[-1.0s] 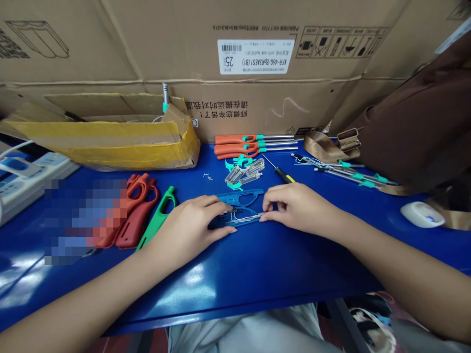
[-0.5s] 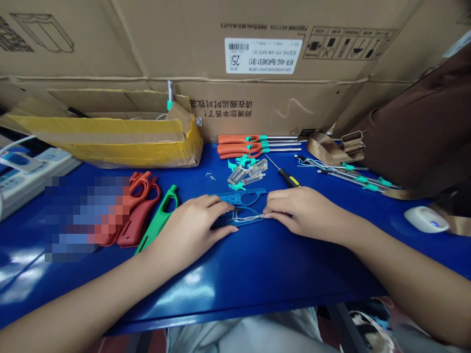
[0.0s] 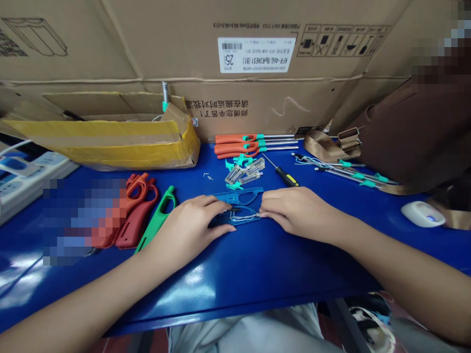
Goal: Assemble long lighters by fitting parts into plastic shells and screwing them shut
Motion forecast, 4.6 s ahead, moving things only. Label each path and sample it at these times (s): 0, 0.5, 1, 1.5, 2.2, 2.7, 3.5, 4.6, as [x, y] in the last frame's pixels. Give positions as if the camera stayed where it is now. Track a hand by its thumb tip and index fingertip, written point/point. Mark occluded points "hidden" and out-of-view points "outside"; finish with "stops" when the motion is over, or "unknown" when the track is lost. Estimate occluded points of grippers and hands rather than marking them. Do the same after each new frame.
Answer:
blue lighter shell with wires and metal tube: [240, 216] [241, 215] [244, 220] [242, 219] [244, 224] [246, 225] [246, 226] [243, 228]
teal plastic trigger: [233, 185] [233, 185] [233, 185] [233, 185] [233, 185] [233, 186] [269, 194] [250, 224]
left hand: [232, 228]/[231, 210] [232, 227]/[231, 211] [238, 233]/[238, 215] [236, 230]/[238, 216] [239, 234]/[244, 218] [241, 238]/[245, 220] [239, 237]/[245, 217] [243, 236]/[247, 224]
right hand: [263, 212]/[268, 219] [264, 211]/[268, 218] [263, 218]/[270, 220] [261, 224]/[253, 221] [269, 230]/[258, 229] [253, 208]/[236, 189] [268, 200]/[263, 190] [253, 231]/[256, 217]

